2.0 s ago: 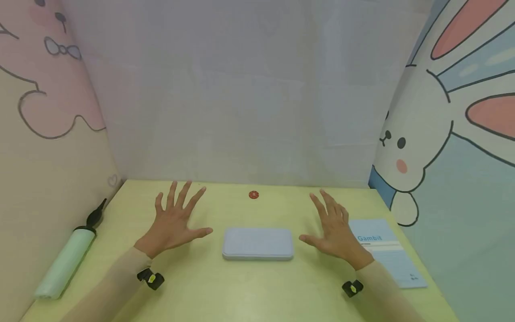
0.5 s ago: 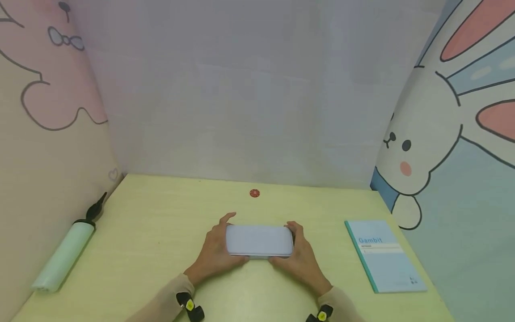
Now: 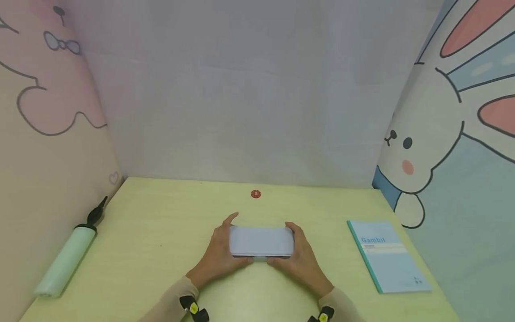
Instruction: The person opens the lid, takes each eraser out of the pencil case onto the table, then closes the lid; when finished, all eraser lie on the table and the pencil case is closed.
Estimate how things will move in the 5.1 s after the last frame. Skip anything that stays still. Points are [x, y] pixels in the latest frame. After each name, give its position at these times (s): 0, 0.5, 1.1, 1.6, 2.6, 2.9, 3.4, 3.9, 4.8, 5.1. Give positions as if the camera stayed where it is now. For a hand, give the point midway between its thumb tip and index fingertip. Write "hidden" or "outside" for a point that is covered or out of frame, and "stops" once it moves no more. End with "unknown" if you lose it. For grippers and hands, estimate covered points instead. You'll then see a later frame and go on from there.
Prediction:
pale lavender pencil case: [262, 242] [261, 241] [261, 231] stops
light blue eraser: hidden [259, 234] [259, 234] [259, 234] [260, 233] [259, 232] [281, 220] [302, 219] hidden hidden
right hand: [276, 241] [288, 219] [284, 199] [282, 202] [258, 237] [258, 235] [281, 221] [303, 219] [292, 225] [281, 233]

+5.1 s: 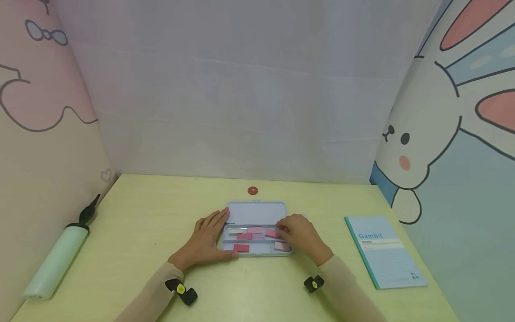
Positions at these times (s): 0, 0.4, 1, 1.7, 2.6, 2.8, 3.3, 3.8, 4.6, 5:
bright pink eraser: [272, 233] [271, 233] [290, 219] [314, 219] hidden hidden [316, 217] stops
very pale pink eraser: [282, 246] [282, 246] [282, 246] [282, 246] [282, 246] [282, 246] [280, 245] [279, 245] [283, 240] [296, 227]
right hand: [277, 230] [272, 233] [289, 218] [314, 216] [306, 217] [295, 227] [286, 246] [284, 247] [285, 239] [297, 226]

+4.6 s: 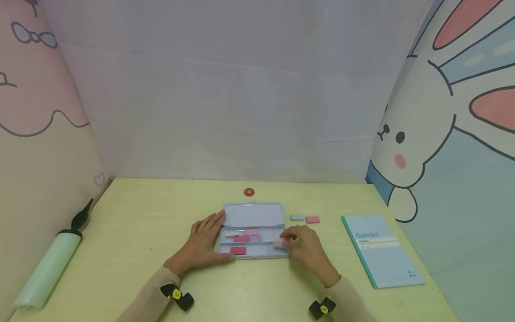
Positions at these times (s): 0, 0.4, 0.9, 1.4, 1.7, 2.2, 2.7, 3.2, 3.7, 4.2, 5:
very pale pink eraser: [281, 243] [294, 229] [297, 228] stops
dark pink eraser: [241, 239] [241, 239] [241, 239] [241, 239] [241, 239] [241, 239] [241, 239] [241, 239] [242, 239] [253, 235] [302, 228]
right hand: [282, 242] [294, 228] [299, 226] [297, 224] [296, 223] [290, 219] [266, 228] [244, 238] [242, 240] [255, 233] [303, 226]

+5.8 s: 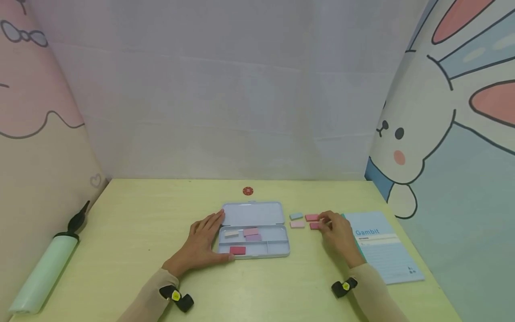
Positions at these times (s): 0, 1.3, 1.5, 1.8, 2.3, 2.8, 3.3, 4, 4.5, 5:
white eraser: [232, 233] [232, 233] [232, 233] [232, 233] [232, 233] [231, 234] [242, 230] [281, 225] [300, 232] [298, 233]
right hand: [317, 221] [296, 216] [279, 218] [256, 226] [235, 232] [234, 233] [245, 229] [284, 223] [303, 229] [299, 231]

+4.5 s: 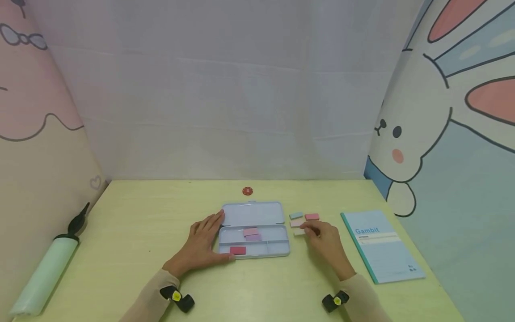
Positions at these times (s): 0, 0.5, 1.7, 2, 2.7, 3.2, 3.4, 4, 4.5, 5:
reddish pink eraser: [237, 250] [237, 250] [237, 250] [237, 250] [237, 250] [235, 251] [234, 252] [236, 247] [259, 236] [298, 227]
right hand: [302, 228] [299, 230] [290, 226] [274, 230] [243, 253] [237, 255] [237, 252] [240, 245] [262, 230] [299, 223]

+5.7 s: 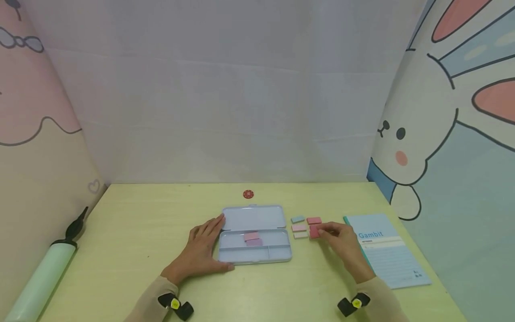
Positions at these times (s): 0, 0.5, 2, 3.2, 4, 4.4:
right hand: [317, 230] [321, 231] [294, 221] [256, 238] stops

